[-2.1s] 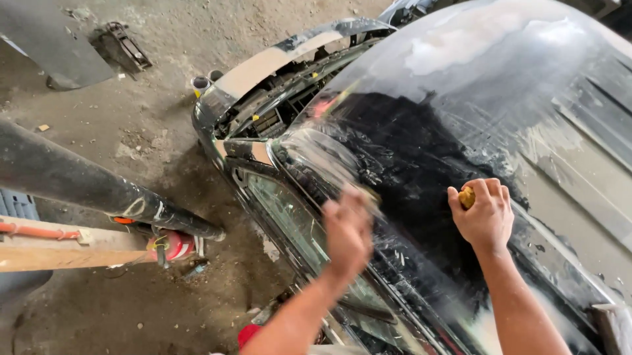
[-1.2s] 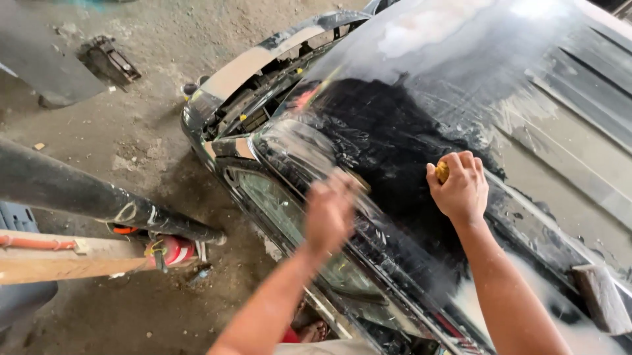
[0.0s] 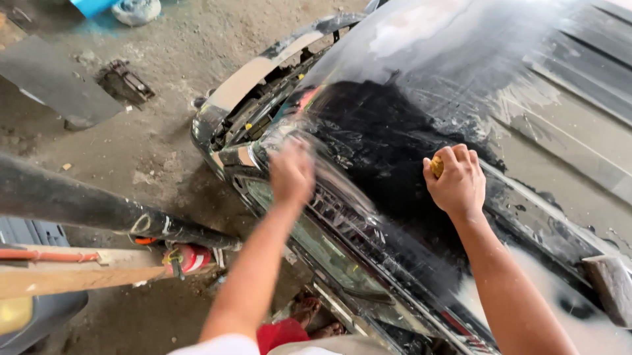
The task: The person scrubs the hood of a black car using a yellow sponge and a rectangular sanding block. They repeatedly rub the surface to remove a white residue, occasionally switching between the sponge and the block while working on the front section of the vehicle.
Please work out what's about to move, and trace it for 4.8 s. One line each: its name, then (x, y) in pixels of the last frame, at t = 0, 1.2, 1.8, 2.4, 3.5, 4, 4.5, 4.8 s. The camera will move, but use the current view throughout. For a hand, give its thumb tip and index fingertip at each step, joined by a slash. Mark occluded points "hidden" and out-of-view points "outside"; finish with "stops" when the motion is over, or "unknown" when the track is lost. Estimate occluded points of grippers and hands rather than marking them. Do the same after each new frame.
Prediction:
yellow sponge: (436, 167) (437, 164) (436, 164) (525, 171) (500, 248) stops
gray sanding block with yellow sandpaper: (298, 148) (324, 176) (368, 209) (456, 203) (452, 211) stops
left hand: (324, 166)/(324, 150) (317, 184)/(320, 182) (368, 227)/(373, 209) (457, 221)/(470, 199) (332, 213)/(324, 185) (324, 159)/(309, 136) (345, 212)/(328, 182) (306, 145)/(286, 133)
right hand: (425, 164)/(440, 162) (426, 161)/(441, 160) (426, 163)/(440, 160) (518, 154)/(522, 158) (487, 235)/(496, 236) stops

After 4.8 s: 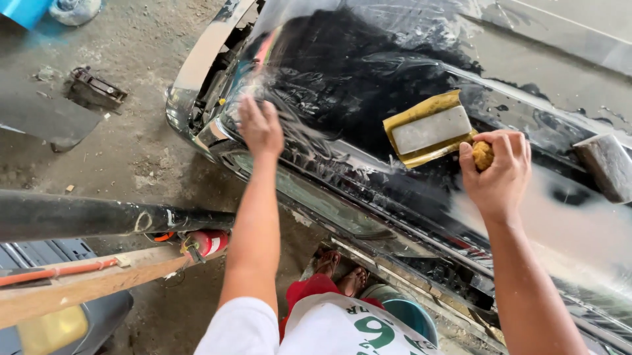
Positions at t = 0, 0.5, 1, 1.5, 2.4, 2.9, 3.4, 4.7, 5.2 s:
yellow sponge: (482, 155) (484, 154) (485, 153) (480, 153) (482, 153) (475, 156) (491, 160) hidden (509, 154)
left hand: (267, 102)/(246, 95) (325, 125)/(295, 109) (285, 104)/(262, 92) (290, 103)/(264, 93) (287, 108)/(266, 92) (366, 170)/(343, 139) (274, 95)/(251, 91) (334, 141)/(311, 109) (268, 103)/(243, 94)
right hand: (466, 144)/(480, 142) (468, 146)/(482, 141) (470, 144)/(483, 139) (462, 146)/(481, 140) (466, 146)/(482, 142) (450, 157)/(474, 141) (485, 149)/(471, 142) (267, 83)/(276, 112) (514, 135)/(512, 134)

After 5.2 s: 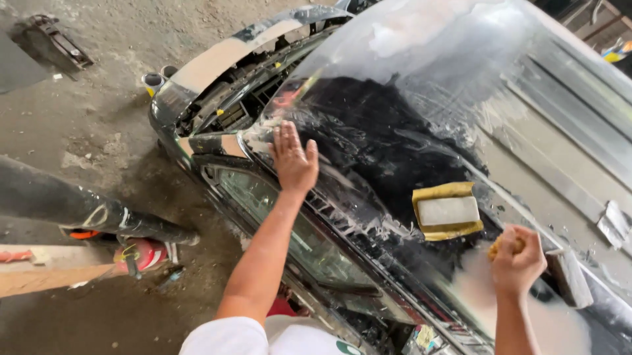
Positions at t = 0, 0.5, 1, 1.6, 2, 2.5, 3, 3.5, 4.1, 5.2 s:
left hand: (313, 140)/(287, 124) (360, 206)/(356, 178) (293, 133)/(275, 119) (372, 216)/(368, 184) (314, 142)/(297, 121) (325, 153)/(301, 132) (356, 208)/(337, 181) (335, 173)/(321, 148) (340, 188)/(324, 161) (385, 213)/(364, 187)

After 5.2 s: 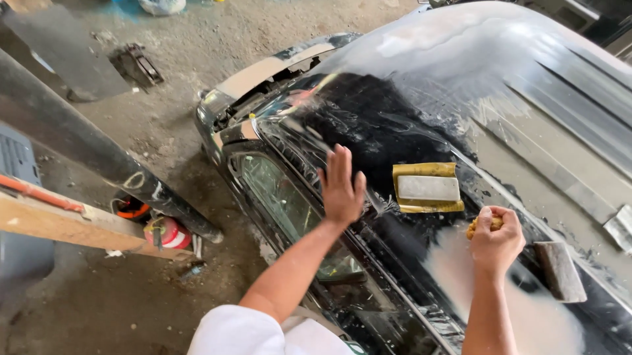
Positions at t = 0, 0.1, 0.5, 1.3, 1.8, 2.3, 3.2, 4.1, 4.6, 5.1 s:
yellow sponge: (485, 226) (486, 224) (485, 223) (483, 225) (482, 224) (482, 222) (485, 224) (496, 224) (528, 244) outside
worn brown-gray sanding block: (560, 271) (560, 271) (560, 271) (560, 271) (560, 271) (560, 271) (560, 271) (560, 271) (560, 271) (629, 286)
left hand: (361, 174)/(344, 149) (341, 145)/(318, 128) (298, 104)/(282, 101) (361, 176)/(346, 147) (308, 105)/(291, 98) (330, 116)/(318, 98) (369, 164)/(380, 149) (388, 176)/(395, 163) (437, 219)/(429, 175) (421, 205)/(439, 186)
right hand: (489, 211)/(486, 213) (490, 210)/(487, 212) (489, 207)/(486, 210) (488, 210)/(484, 213) (485, 211)/(484, 212) (483, 210)/(481, 212) (488, 210)/(488, 215) (497, 213)/(491, 216) (528, 234)/(536, 226) (619, 306)/outside

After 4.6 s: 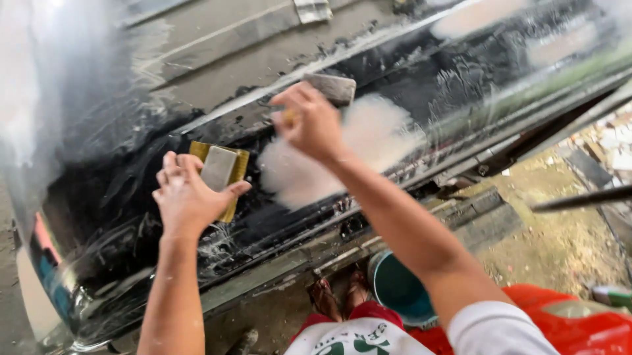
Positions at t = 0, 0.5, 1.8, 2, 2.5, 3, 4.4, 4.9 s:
yellow sponge: (288, 117) (375, 36) (403, 275) hidden hidden hidden (457, 78) (455, 77)
gray sanding block with yellow sandpaper: (217, 173) (221, 176) (334, 134) (222, 169) (284, 142) (343, 116) (292, 172) (249, 197)
worn brown-gray sanding block: (330, 90) (356, 34) (369, 42) stops
left hand: (246, 184)/(199, 172) (228, 194)/(212, 170) (321, 148)/(326, 129) (227, 187)/(228, 168) unknown
right hand: (279, 113)/(272, 104) (369, 50)/(363, 29) (397, 267)/(401, 275) unknown

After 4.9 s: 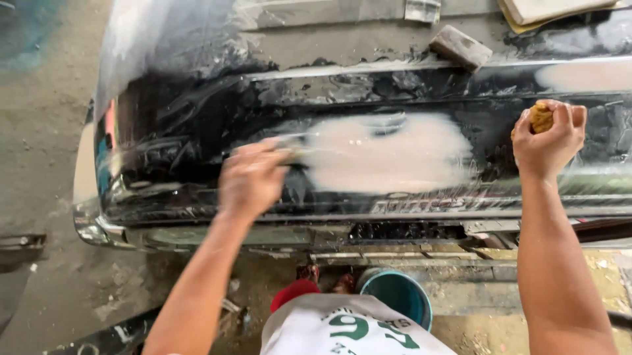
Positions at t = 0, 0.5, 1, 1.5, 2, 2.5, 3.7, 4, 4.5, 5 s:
gray sanding block with yellow sandpaper: (282, 152) (321, 178) (333, 189) (281, 178) (364, 182) (414, 189) (394, 200) (386, 200) (372, 193) (354, 200)
left hand: (295, 163)/(300, 153) (313, 194)/(315, 184) (329, 190)/(335, 182) (294, 189)/(296, 176) (366, 184)/(358, 180) (407, 196)/(406, 186) (392, 212)/(395, 200) (382, 214)/(383, 201) (368, 200)/(387, 199) (362, 205)/(373, 200)

